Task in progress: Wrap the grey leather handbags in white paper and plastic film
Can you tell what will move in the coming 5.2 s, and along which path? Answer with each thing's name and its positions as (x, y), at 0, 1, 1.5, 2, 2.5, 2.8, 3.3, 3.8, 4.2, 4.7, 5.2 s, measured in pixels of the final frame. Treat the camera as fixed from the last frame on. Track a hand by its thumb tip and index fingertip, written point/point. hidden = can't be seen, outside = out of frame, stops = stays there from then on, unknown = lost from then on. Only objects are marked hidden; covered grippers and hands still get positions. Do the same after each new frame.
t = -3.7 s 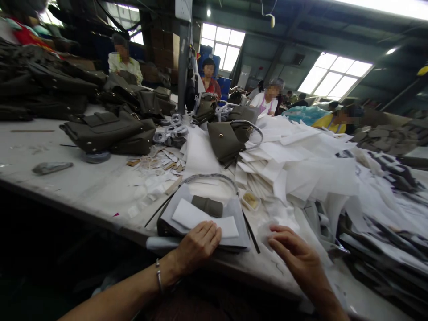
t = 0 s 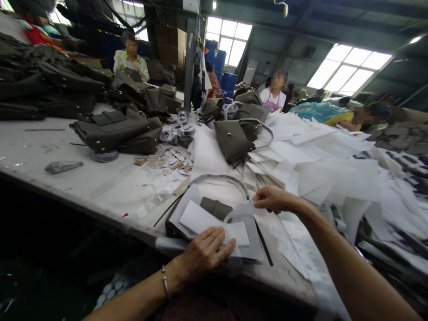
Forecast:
grey leather handbag with white paper padding: (213, 219) (208, 212) (205, 212) (211, 212) (213, 215) (219, 210) stops
translucent plastic film strip: (237, 218) (215, 212) (223, 211) (228, 240) (232, 247) (238, 243) (235, 249) (238, 251) (238, 259) (241, 248) (244, 245)
left hand: (224, 249)/(234, 243) (209, 241)/(216, 222) (207, 240)/(215, 221) (219, 233)/(229, 225) (222, 242)/(232, 231) (228, 238)/(238, 227) (229, 239)/(241, 230) (228, 239)/(238, 229) (240, 251)/(241, 231) (234, 243)/(240, 239) (234, 244)/(240, 240)

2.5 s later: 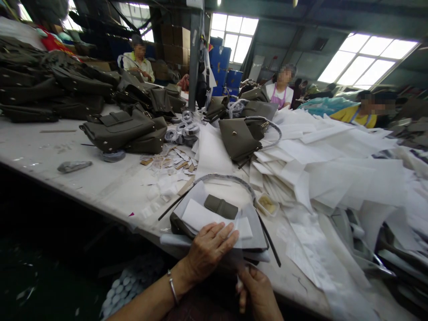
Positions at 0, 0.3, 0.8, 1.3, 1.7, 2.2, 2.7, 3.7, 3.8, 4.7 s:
translucent plastic film strip: (237, 250) (244, 247) (240, 252) (244, 254) (244, 263) (247, 252) (250, 248) (246, 233) (248, 228) (252, 230)
left hand: (227, 245)/(238, 234) (233, 240)/(243, 230) (234, 241)/(246, 233) (233, 241)/(243, 231) (246, 255)/(246, 234) (239, 247)/(246, 242) (240, 247)/(245, 243) (242, 254)/(247, 244) (242, 253)/(249, 246) (247, 250)/(255, 245)
right hand: (238, 263)/(237, 280) (241, 264)/(241, 284) (227, 277)/(234, 299) (249, 244)/(243, 240) (248, 249)/(243, 242) (253, 288)/(247, 278) (256, 279)/(243, 279) (243, 227)/(244, 233) (243, 226)/(243, 231) (375, 237)/(368, 239)

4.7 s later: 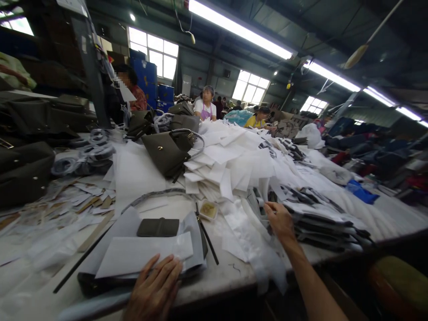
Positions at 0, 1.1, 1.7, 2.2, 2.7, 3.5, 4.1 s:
translucent plastic film strip: (182, 250) (182, 252) (184, 261) (184, 257) (184, 253) (181, 250) (180, 249)
right hand: (264, 205)/(263, 208) (271, 232)/(273, 235) (178, 269)/(181, 265) (172, 255)/(170, 253) (180, 239)/(178, 239) (230, 256)/(215, 262) (216, 258)/(214, 266)

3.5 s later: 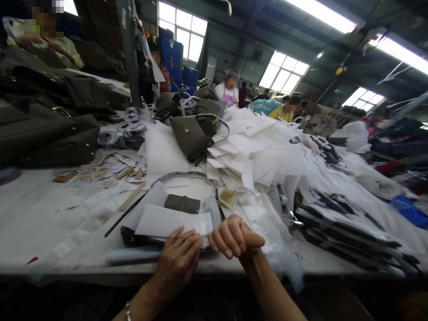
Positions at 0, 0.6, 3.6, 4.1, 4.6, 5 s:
grey leather handbag with white paper padding: (177, 216) (177, 216) (174, 225) (177, 221) (178, 223) (179, 225)
left hand: (198, 248)/(206, 243) (198, 250)/(206, 243) (97, 241)/(112, 267) (153, 240)/(155, 230) (143, 245)/(141, 227) (140, 247)/(142, 245)
right hand: (263, 245)/(241, 246) (247, 243)/(239, 249) (194, 249)/(189, 237) (170, 241)/(167, 221) (165, 238)/(158, 225) (149, 254)/(154, 229)

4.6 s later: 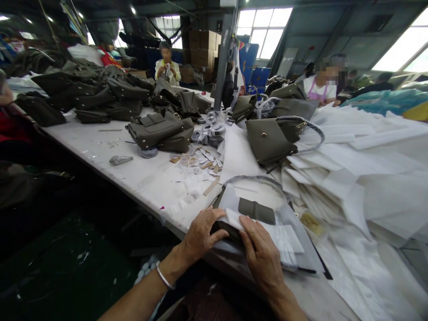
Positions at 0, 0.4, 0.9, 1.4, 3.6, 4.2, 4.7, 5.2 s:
translucent plastic film strip: hidden hidden hidden hidden (377, 272) (377, 272) (383, 277) (254, 232)
left hand: (228, 231)/(227, 214) (225, 231)/(227, 230) (224, 235)/(235, 225) (224, 240)/(232, 227) unknown
right hand: (245, 233)/(240, 218) (228, 239)/(233, 220) (238, 241)/(233, 220) (240, 237)/(231, 220) (390, 288)/(392, 288) (367, 287)/(363, 278) (400, 284)/(391, 287) (276, 237)/(267, 204)

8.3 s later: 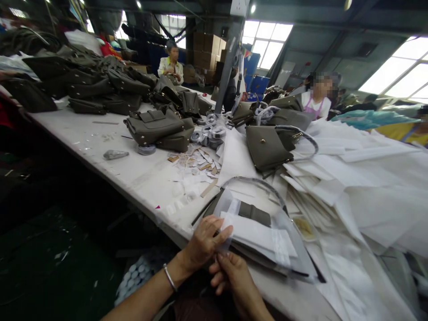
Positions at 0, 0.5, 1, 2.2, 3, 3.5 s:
translucent plastic film strip: (227, 227) (230, 224) (231, 217) (226, 234) (227, 234) (224, 238)
right hand: (217, 252)/(212, 261) (237, 249)/(228, 237) (230, 240)/(220, 236) (231, 213)/(228, 205) (224, 265)/(217, 262) (214, 271)/(208, 277)

